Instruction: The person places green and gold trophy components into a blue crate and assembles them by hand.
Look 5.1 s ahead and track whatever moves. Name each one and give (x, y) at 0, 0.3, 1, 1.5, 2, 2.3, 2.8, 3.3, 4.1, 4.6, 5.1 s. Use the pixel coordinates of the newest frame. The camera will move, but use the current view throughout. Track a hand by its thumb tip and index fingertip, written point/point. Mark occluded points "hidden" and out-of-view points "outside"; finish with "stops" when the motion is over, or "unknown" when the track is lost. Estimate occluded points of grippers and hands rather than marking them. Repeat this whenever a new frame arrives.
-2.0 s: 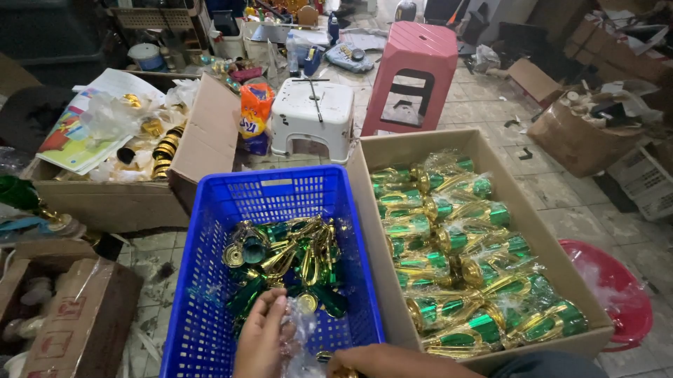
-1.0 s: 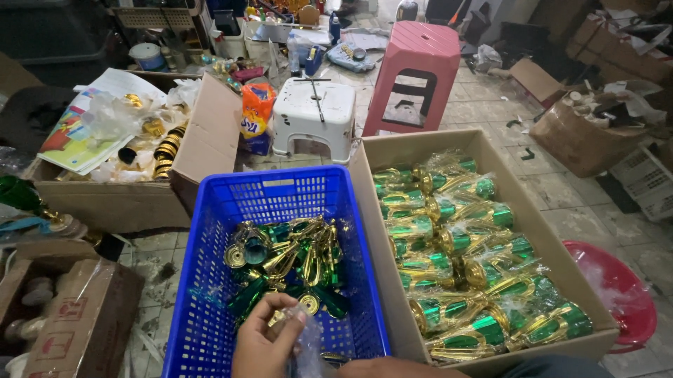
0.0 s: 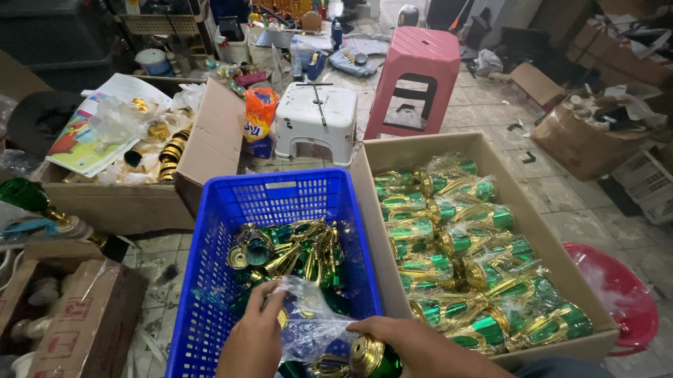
green and gold trophy: (375, 359) (379, 357) (382, 358) (381, 366) (428, 331) (441, 328) (401, 339) (364, 351) (360, 315) (393, 375) (379, 359)
clear plastic bag: (310, 320) (299, 306) (336, 312) (306, 311) (340, 296) (329, 311) (324, 337) (300, 321) (312, 277) (252, 276) (285, 279)
left hand: (270, 321)/(284, 289) (264, 320)/(272, 273) (301, 327)/(310, 287) (257, 314)/(259, 267) (301, 307)/(298, 317) (248, 280)/(267, 281) (310, 304)/(310, 311) (290, 302)/(286, 303) (277, 309)/(277, 314) (222, 328)/(237, 250) (261, 288)/(259, 259)
right hand: outside/(342, 325) outside/(342, 328) outside/(358, 339) outside/(346, 348) (414, 297)/(381, 283) (434, 286)/(393, 278) outside/(336, 366) (359, 367)/(334, 348) (347, 337)/(345, 271) (357, 370)/(346, 328) (348, 329)/(327, 287)

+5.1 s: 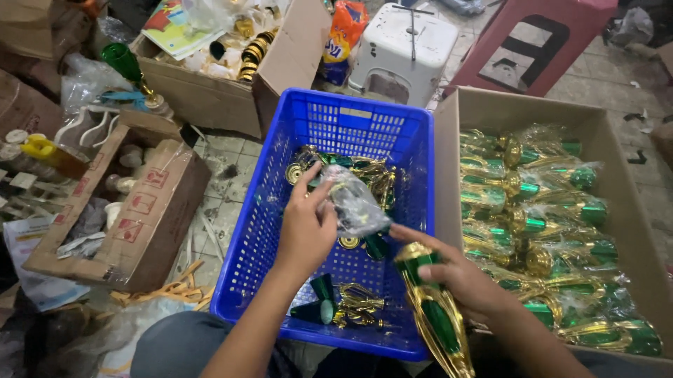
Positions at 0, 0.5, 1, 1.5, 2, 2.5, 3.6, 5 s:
green and gold trophy: (434, 305) (435, 293) (428, 311) (438, 314) (490, 325) (474, 289) (416, 226) (378, 280)
clear plastic bag: (354, 204) (374, 214) (389, 206) (385, 218) (425, 280) (386, 246) (368, 236) (377, 245)
left hand: (331, 206)/(333, 177) (345, 235)/(354, 170) (357, 242)/(344, 171) (364, 228)/(354, 221) (398, 269)/(394, 276) (334, 251)/(354, 244) (358, 246)/(365, 222) (372, 279)/(389, 226)
right hand: (415, 268)/(392, 224) (424, 250)/(397, 234) (422, 287)/(383, 241) (405, 296)/(391, 257) (463, 320)/(429, 287) (445, 284)/(440, 238) (416, 252)/(429, 201) (385, 285)/(362, 269)

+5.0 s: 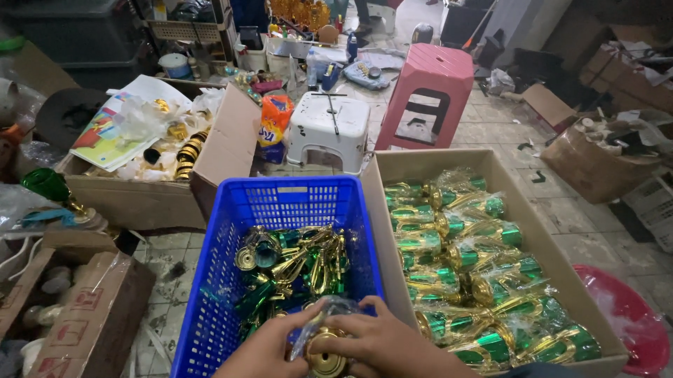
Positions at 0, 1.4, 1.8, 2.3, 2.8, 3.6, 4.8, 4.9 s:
green and gold trophy: (328, 357) (332, 312) (335, 306) (332, 295) (344, 320) (357, 335) (376, 342) (378, 339)
clear plastic bag: (321, 320) (321, 301) (312, 308) (314, 282) (320, 303) (347, 318) (361, 315) (357, 313)
left hand: (322, 358)/(332, 297) (304, 307)/(310, 295) (295, 296)/(293, 269) (323, 308)/(270, 245) (332, 339)/(310, 298) (346, 366)/(340, 329) unknown
right hand: (334, 361)/(310, 350) (336, 340)/(341, 298) (339, 341)/(349, 289) (342, 340)/(346, 294) (377, 345)/(369, 286) (388, 345)/(390, 307) (412, 323)/(397, 287) (425, 315)/(410, 280)

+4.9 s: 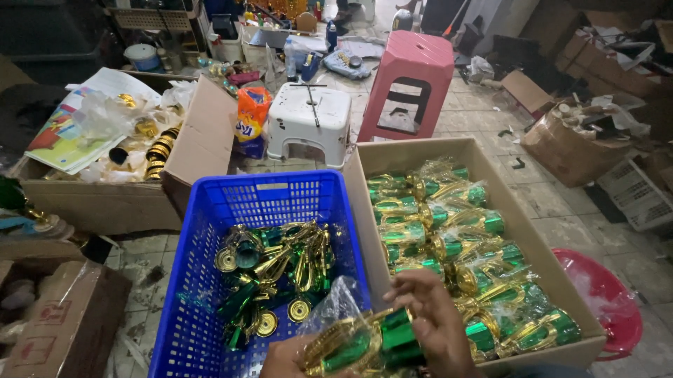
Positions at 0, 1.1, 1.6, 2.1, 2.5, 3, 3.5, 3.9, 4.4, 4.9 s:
green and gold trophy: (361, 344) (371, 300) (366, 323) (360, 325) (344, 313) (370, 306) (358, 337) (342, 346) (333, 343) (317, 342)
clear plastic bag: (339, 318) (335, 314) (339, 325) (336, 320) (309, 298) (313, 316) (312, 344) (298, 354) (305, 340) (298, 345)
left hand: outside/(354, 341) (333, 356)/(321, 303) (343, 358)/(329, 313) (344, 362)/(329, 323) (328, 339)/(299, 312) (333, 355)/(318, 317) (328, 368)/(323, 323) (326, 365)/(326, 335) (300, 328)/(297, 326) (280, 340)/(292, 341)
right hand: (409, 319)/(393, 281) (406, 280)/(409, 257) (400, 304)/(399, 285) (395, 300)/(391, 282) (385, 319)/(387, 263) (397, 314)/(400, 251) (357, 364)/(359, 291) (350, 377)/(344, 310) (336, 377)/(330, 314) (335, 374)/(317, 320)

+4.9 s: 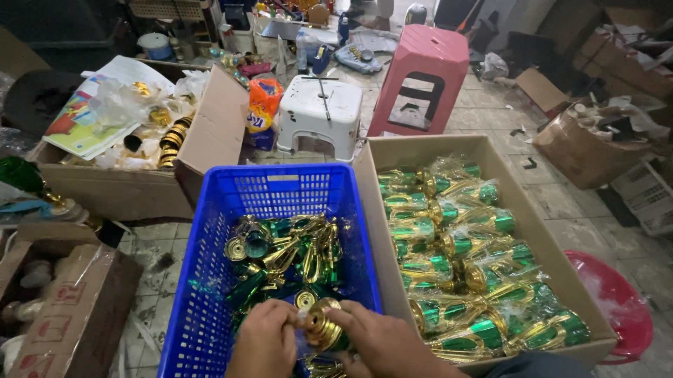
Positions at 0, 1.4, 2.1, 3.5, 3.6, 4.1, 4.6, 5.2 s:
green and gold trophy: (326, 329) (335, 358) (349, 373) outside outside (340, 375) (362, 359) (348, 328)
clear plastic bag: (307, 331) (325, 351) (338, 374) (334, 359) (333, 360) (335, 352) (352, 333) (342, 304)
left hand: (289, 326)/(301, 327) (313, 364)/(303, 282) (291, 310)/(286, 277) (345, 348)/(343, 321) (341, 340)/(335, 313) (331, 325)/(329, 302) outside/(350, 299) (340, 333)/(322, 278)
right hand: (343, 360)/(327, 307) (330, 347)/(312, 316) (341, 351)/(330, 339) outside/(328, 339) (330, 360)/(329, 339) (333, 367)/(348, 359) (353, 327)/(360, 339) (408, 294)/(393, 260)

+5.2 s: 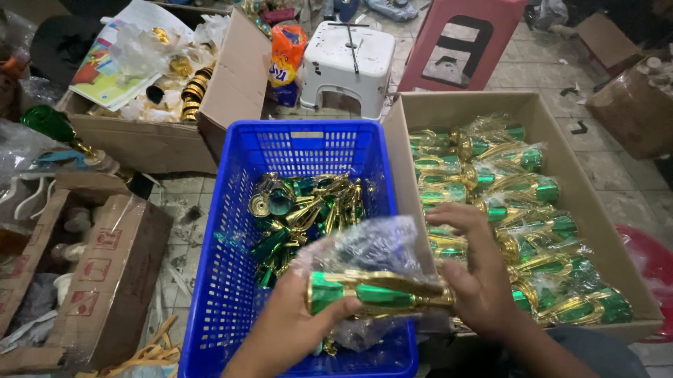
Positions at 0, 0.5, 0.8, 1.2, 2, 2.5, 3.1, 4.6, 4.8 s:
green and gold trophy: (373, 293) (380, 298) (382, 298) (382, 297) (387, 340) (366, 310) (372, 316) (369, 323) (366, 328)
clear plastic bag: (368, 268) (376, 274) (380, 274) (380, 270) (387, 327) (392, 305) (380, 312) (386, 308) (385, 306)
left hand: (365, 299)/(346, 240) (361, 285)/(343, 229) (368, 290)/(348, 234) (361, 289)/(331, 219) (395, 347)/(361, 241) (372, 305)/(355, 250) (382, 312)/(364, 257) (398, 339)/(400, 314) (388, 337)/(389, 318)
right hand: (441, 262)/(426, 226) (445, 257)/(421, 234) (440, 256)/(419, 246) (425, 263)/(399, 252) (379, 321)/(385, 304) (405, 266)/(403, 264) (379, 302)/(374, 299) (381, 289)/(387, 290) (369, 306)/(365, 280)

